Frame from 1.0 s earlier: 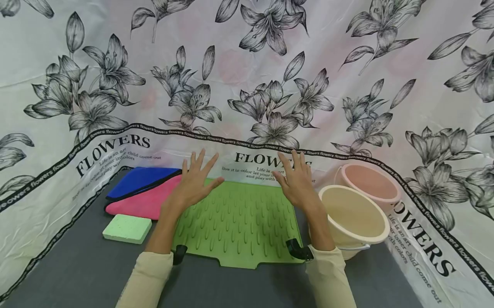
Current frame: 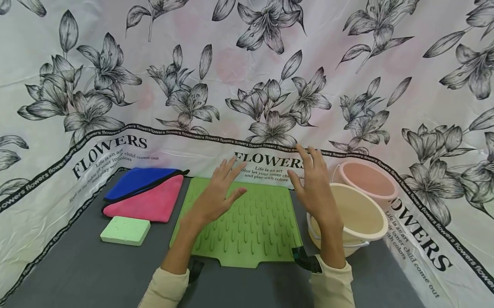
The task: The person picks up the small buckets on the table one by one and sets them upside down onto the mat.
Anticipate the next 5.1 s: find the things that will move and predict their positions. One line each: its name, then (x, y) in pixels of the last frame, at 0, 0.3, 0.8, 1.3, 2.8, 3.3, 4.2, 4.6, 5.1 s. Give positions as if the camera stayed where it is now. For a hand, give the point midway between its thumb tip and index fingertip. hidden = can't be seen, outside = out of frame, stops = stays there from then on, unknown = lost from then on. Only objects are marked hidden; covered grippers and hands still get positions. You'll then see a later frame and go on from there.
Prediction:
cream plastic bucket: (352, 219) (352, 219) (352, 219) (352, 219) (343, 221) (343, 222) (331, 183) (309, 182) (286, 165)
left hand: (250, 174) (265, 181) (289, 189) (302, 205) (323, 243) (321, 247) (306, 218) (277, 195) (261, 180)
right hand: (296, 158) (306, 156) (310, 156) (316, 167) (324, 226) (328, 233) (329, 180) (312, 179) (306, 178)

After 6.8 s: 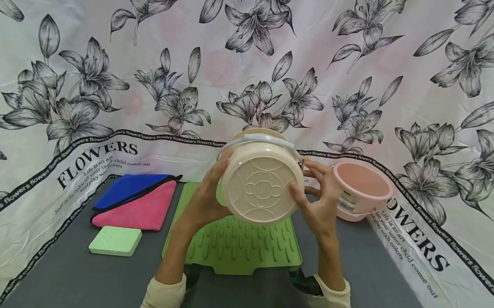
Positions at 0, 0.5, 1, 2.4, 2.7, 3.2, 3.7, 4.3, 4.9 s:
cream plastic bucket: (261, 175) (257, 166) (251, 178) (208, 199) (207, 200) (206, 205) stops
left hand: (241, 188) (238, 176) (231, 170) (202, 172) (204, 177) (200, 192) (198, 196) (196, 192) (199, 196)
right hand: (302, 173) (291, 178) (276, 177) (237, 185) (233, 192) (226, 202) stops

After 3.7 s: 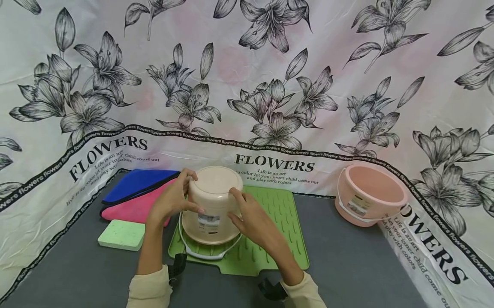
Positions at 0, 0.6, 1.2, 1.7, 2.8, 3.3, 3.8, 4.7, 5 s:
left hand: (206, 194) (205, 190) (207, 194) (216, 186) stops
right hand: (232, 202) (231, 199) (231, 201) (233, 205) (241, 208) (277, 190) (336, 178) (366, 189) (366, 192)

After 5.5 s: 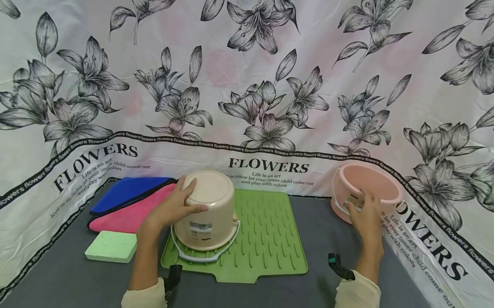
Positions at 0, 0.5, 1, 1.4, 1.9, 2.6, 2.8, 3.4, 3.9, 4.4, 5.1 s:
pink plastic bucket: (365, 193) (363, 197) (356, 201) (359, 203) (361, 205) (350, 213) (350, 214) (349, 214) (342, 217) (344, 218) (333, 212)
right hand: (357, 194) (360, 197) (361, 214) (364, 208) (357, 209) (350, 224) (348, 226) (342, 224) (340, 226) (336, 232) (352, 210)

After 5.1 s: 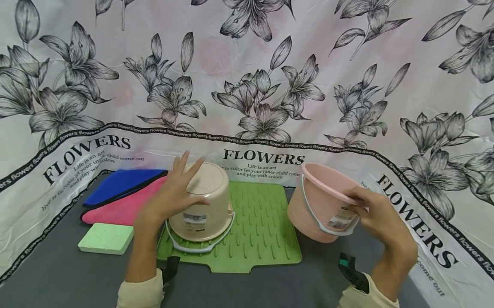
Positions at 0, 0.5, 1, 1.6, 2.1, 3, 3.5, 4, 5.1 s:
pink plastic bucket: (325, 203) (306, 172) (288, 182) (289, 178) (270, 163) (277, 146) (275, 132) (277, 136) (293, 171)
left hand: (213, 179) (262, 193) (260, 188) (259, 196) (249, 190) (238, 168) (237, 170) (238, 161) (260, 165)
right hand: (345, 201) (329, 174) (312, 171) (303, 178) unknown

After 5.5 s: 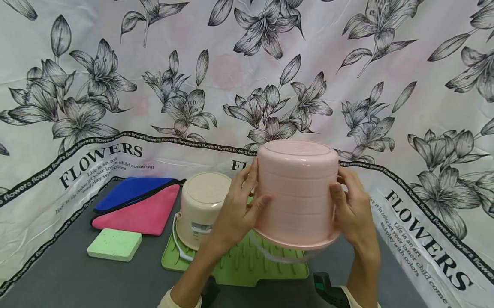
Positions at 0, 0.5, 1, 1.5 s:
pink plastic bucket: (297, 195) (291, 205) (285, 212) (278, 222)
left hand: (267, 175) (269, 180) (271, 194) (269, 201)
right hand: (334, 171) (320, 178) (307, 201) (301, 218)

